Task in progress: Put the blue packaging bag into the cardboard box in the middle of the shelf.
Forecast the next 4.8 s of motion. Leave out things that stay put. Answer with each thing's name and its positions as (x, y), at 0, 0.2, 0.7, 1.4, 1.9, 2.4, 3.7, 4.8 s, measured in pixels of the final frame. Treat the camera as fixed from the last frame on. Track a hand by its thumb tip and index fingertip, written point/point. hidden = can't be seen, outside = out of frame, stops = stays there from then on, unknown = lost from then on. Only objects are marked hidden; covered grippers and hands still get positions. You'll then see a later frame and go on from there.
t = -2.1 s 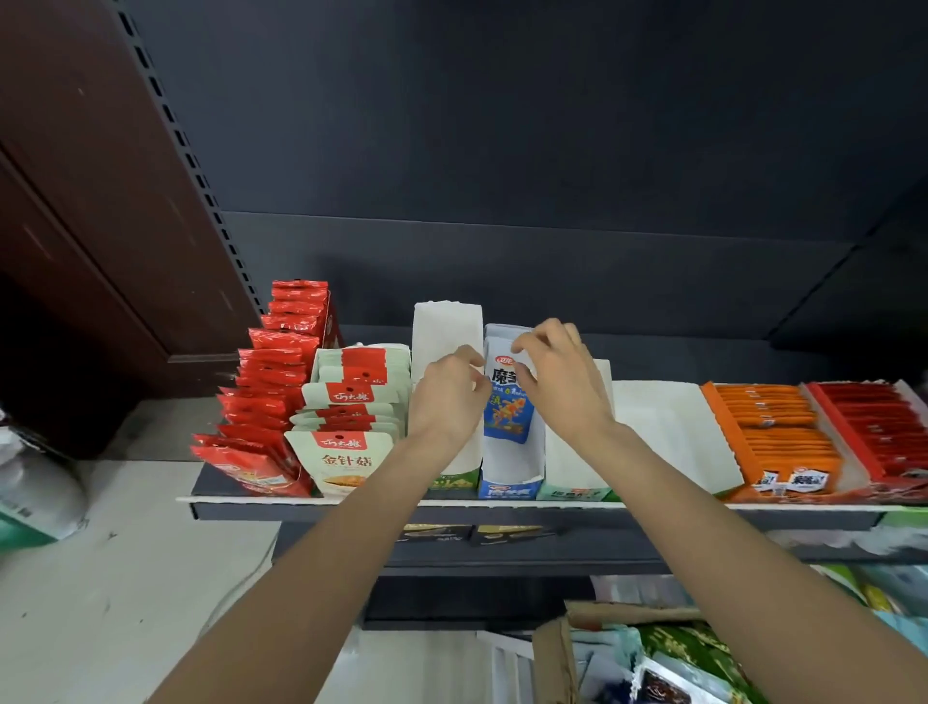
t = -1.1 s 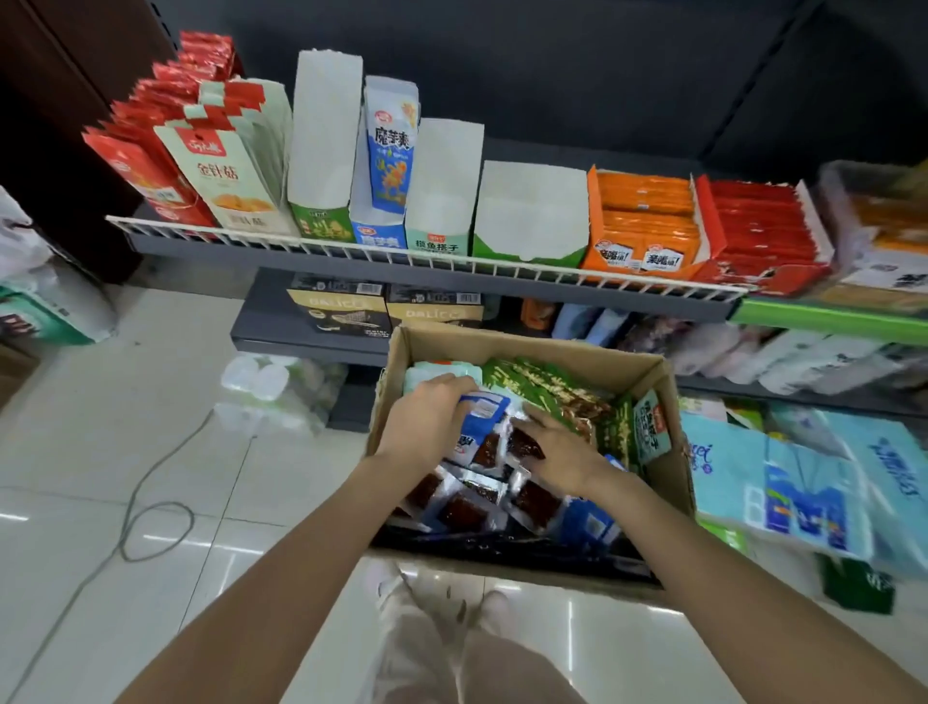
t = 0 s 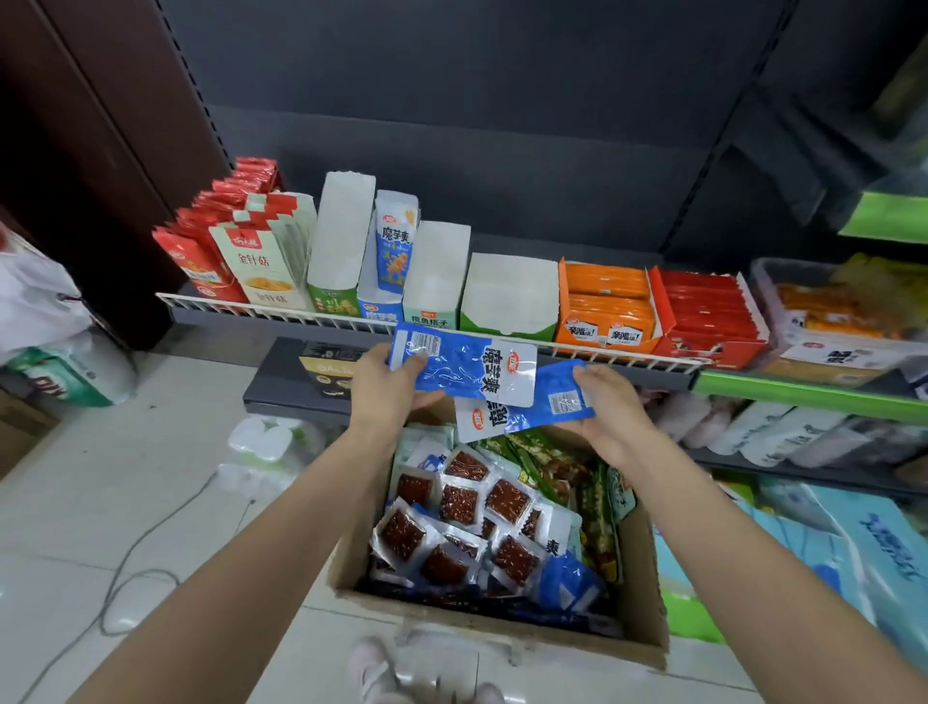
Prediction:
blue snack packet: (464, 366) (442, 355) (389, 276) (388, 235) (392, 238) (387, 221) (396, 246) (394, 249)
blue snack packet: (528, 404) (500, 388) (427, 273) (406, 208) (407, 229) (400, 204) hidden hidden
left hand: (421, 353)/(422, 354) (394, 341)/(393, 336) (382, 290)/(372, 285) (365, 235)/(376, 221) (381, 194)/(381, 181) (372, 178)/(373, 172) (375, 223)/(383, 208) (431, 479)/(421, 462)
right hand: (571, 369)/(563, 371) (545, 346)/(541, 350) (435, 295)/(436, 285) (387, 222)/(380, 225) (384, 221)/(391, 216) (385, 209)/(390, 201) (408, 231)/(402, 217) (497, 525)/(503, 470)

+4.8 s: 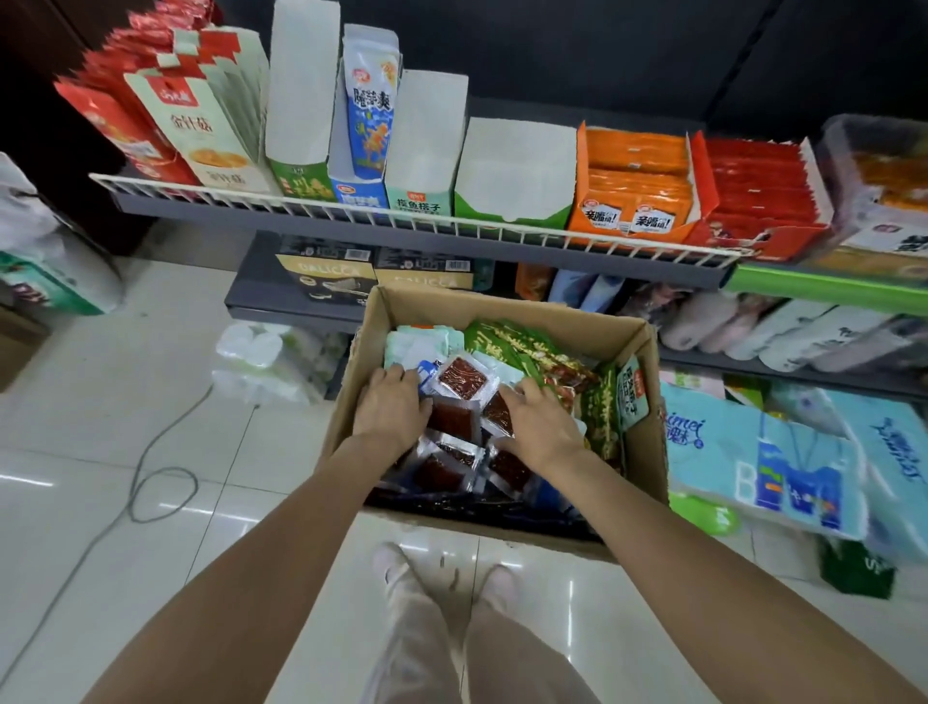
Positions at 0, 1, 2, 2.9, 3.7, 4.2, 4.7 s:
pair of blue snack packets: hidden (456, 385) (403, 162) (373, 95) (369, 126) stops
clear twin pack of brown snacks: (467, 383) (502, 384) (511, 393) stops
left hand: (424, 388)/(413, 370) (438, 380)/(430, 381) (359, 164)/(367, 172) (324, 19)/(321, 24) (326, 58)/(339, 37) (396, 226)/(405, 224) (421, 382)/(421, 348)
right hand: (495, 436)/(503, 378) (542, 439)/(534, 380) (388, 158)/(379, 147) (369, 75)/(374, 69) (366, 86)/(374, 51) (428, 263)/(416, 260) (545, 423)/(504, 348)

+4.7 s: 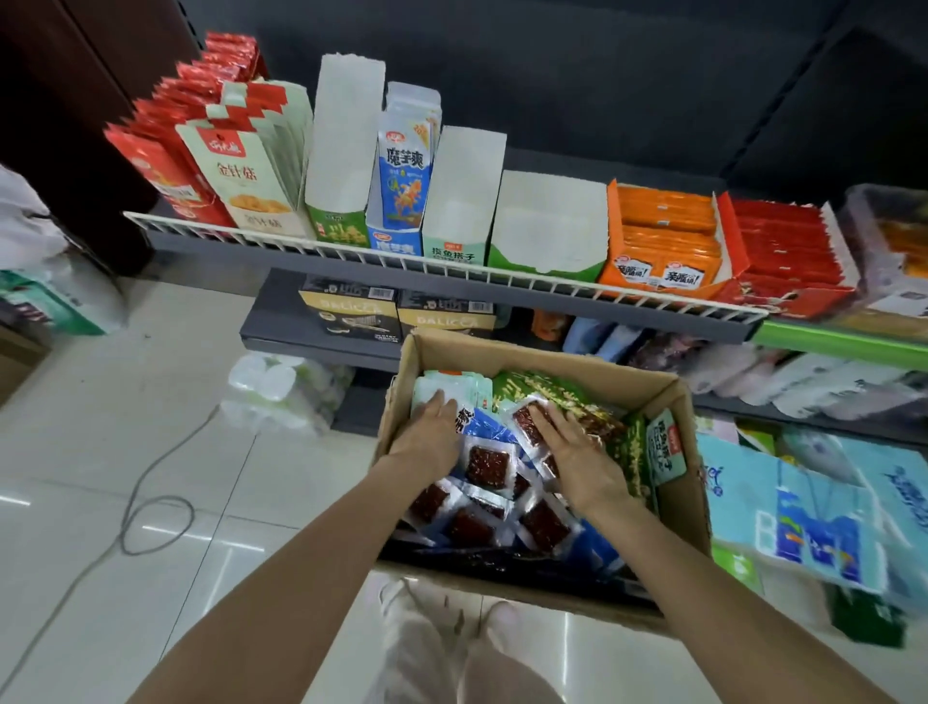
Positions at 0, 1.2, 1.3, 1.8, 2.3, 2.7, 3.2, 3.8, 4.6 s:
blue snack packet: (483, 427) (469, 400) (464, 408) (455, 373) (425, 290) (407, 199) (355, 122) (408, 107) hidden
blue snack packet: hidden hidden hidden (523, 400) (544, 269) (435, 249) (370, 166) (406, 142) (402, 186)
clear twin pack of brown snacks: (539, 433) (573, 433) (573, 434) stops
left hand: (452, 431)/(451, 394) (430, 387)/(435, 390) (422, 386)/(428, 390) (417, 351)/(413, 339) (384, 269)/(382, 269) (362, 190)/(381, 184) (364, 86)/(376, 118) (385, 113)/(379, 102) (381, 126)/(392, 106)
right hand: (576, 475)/(535, 398) (535, 453)/(529, 439) (530, 455)/(532, 451) (558, 373)/(572, 387) (587, 288)/(590, 254) (462, 221)/(467, 231) (360, 142)/(354, 123) (405, 113)/(404, 101) (415, 147)/(420, 129)

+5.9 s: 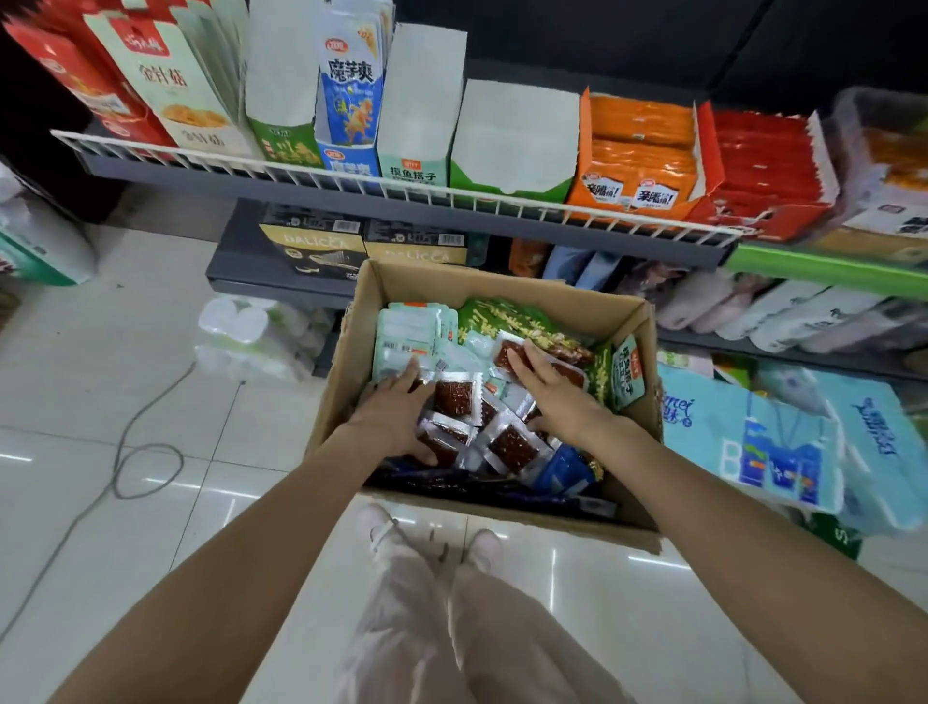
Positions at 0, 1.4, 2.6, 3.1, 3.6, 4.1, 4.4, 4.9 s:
blue snack packet: hidden hidden (423, 226) (301, 9) (332, 13) (316, 21) (336, 42) (325, 47)
blue snack packet: (563, 469) (563, 469) (468, 275) (409, 69) (357, 4) outside (362, 46) (349, 66)
left hand: (434, 460)/(435, 375) (440, 415)/(420, 369) (398, 218)/(411, 215) (285, 30)/(270, 11) (332, 72)/(350, 4) (309, 31)/outside (323, 57)/(322, 37) (302, 3)/outside
right hand: (538, 421)/(512, 345) (588, 431)/(564, 398) (502, 261)/(467, 212) (428, 103)/(425, 78) (354, 14)/(340, 1) outside (347, 21)/(351, 5) (339, 30)/(346, 24)

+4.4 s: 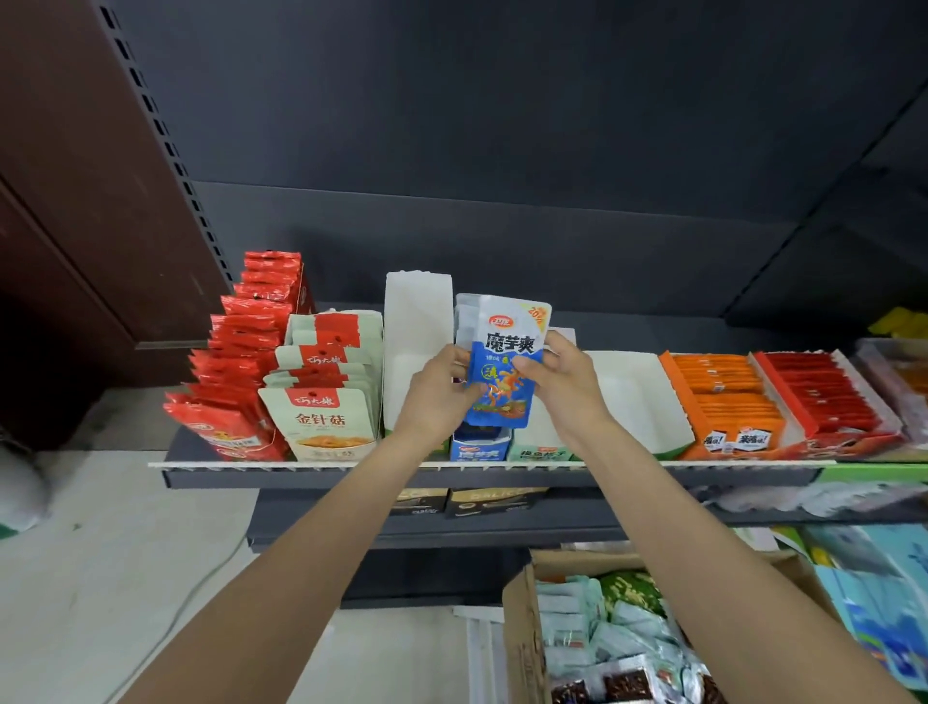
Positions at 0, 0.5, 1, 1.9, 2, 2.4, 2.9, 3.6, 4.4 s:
blue snack packet: (496, 372) (481, 373) (482, 388) hidden hidden hidden hidden hidden hidden
blue snack packet: (506, 363) (484, 372) (483, 397) (466, 377) stops
blue snack packet: hidden hidden hidden hidden hidden hidden hidden (784, 678) (702, 666)
left hand: (482, 383)/(475, 363) (462, 343)/(448, 330) (471, 357)/(473, 329) (678, 640)/(664, 607) (695, 696)/(659, 624) outside/(646, 644) outside/(666, 650) (775, 699)/(689, 622) (682, 682)/(656, 651)
right hand: (512, 359)/(514, 345) (489, 356)/(494, 349) (503, 364)/(504, 352) (702, 661)/(678, 635) (724, 694)/(690, 636) outside/(695, 625) outside/(748, 673) (804, 662)/(813, 675) outside

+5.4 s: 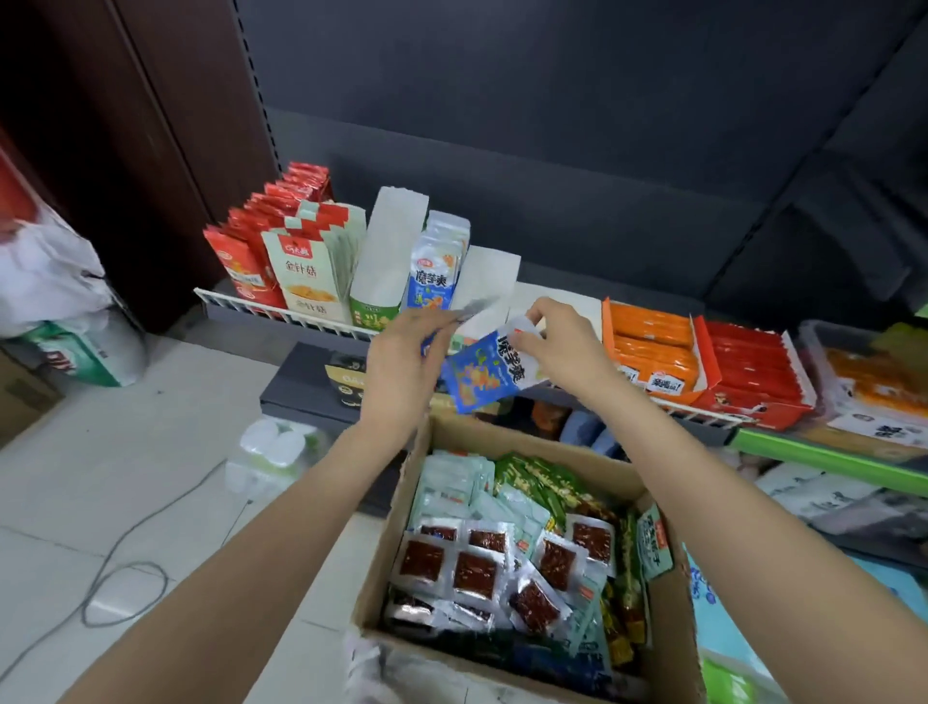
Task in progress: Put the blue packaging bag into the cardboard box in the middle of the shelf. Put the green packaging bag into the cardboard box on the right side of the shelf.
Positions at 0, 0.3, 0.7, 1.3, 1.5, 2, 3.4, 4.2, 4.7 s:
blue snack packet: (461, 319) (414, 271) (416, 259) (417, 285) (421, 286) hidden hidden hidden hidden
blue snack packet: (492, 367) (451, 279) (425, 266) (424, 296) (427, 296) (426, 288) stops
green snack packets: hidden hidden hidden hidden hidden hidden (466, 460) (520, 416) (504, 419)
clear pack of brown snacks: hidden hidden hidden hidden hidden hidden (534, 470) (595, 532) (595, 532)
left hand: (447, 328)/(452, 325) (443, 306)/(450, 283) (413, 250)/(409, 251) (416, 253)/(418, 253) (411, 249)/(420, 245) (435, 337)/(453, 324) (461, 445)/(488, 463) (502, 376)/(540, 406) (530, 361)/(544, 396)
right hand: (512, 334)/(524, 333) (469, 233)/(449, 259) (418, 214)/(430, 231) (434, 272)/(426, 275) (442, 263)/(440, 260) (465, 330)/(457, 324) (560, 444)/(562, 453) (537, 415)/(539, 421) (512, 388)/(506, 380)

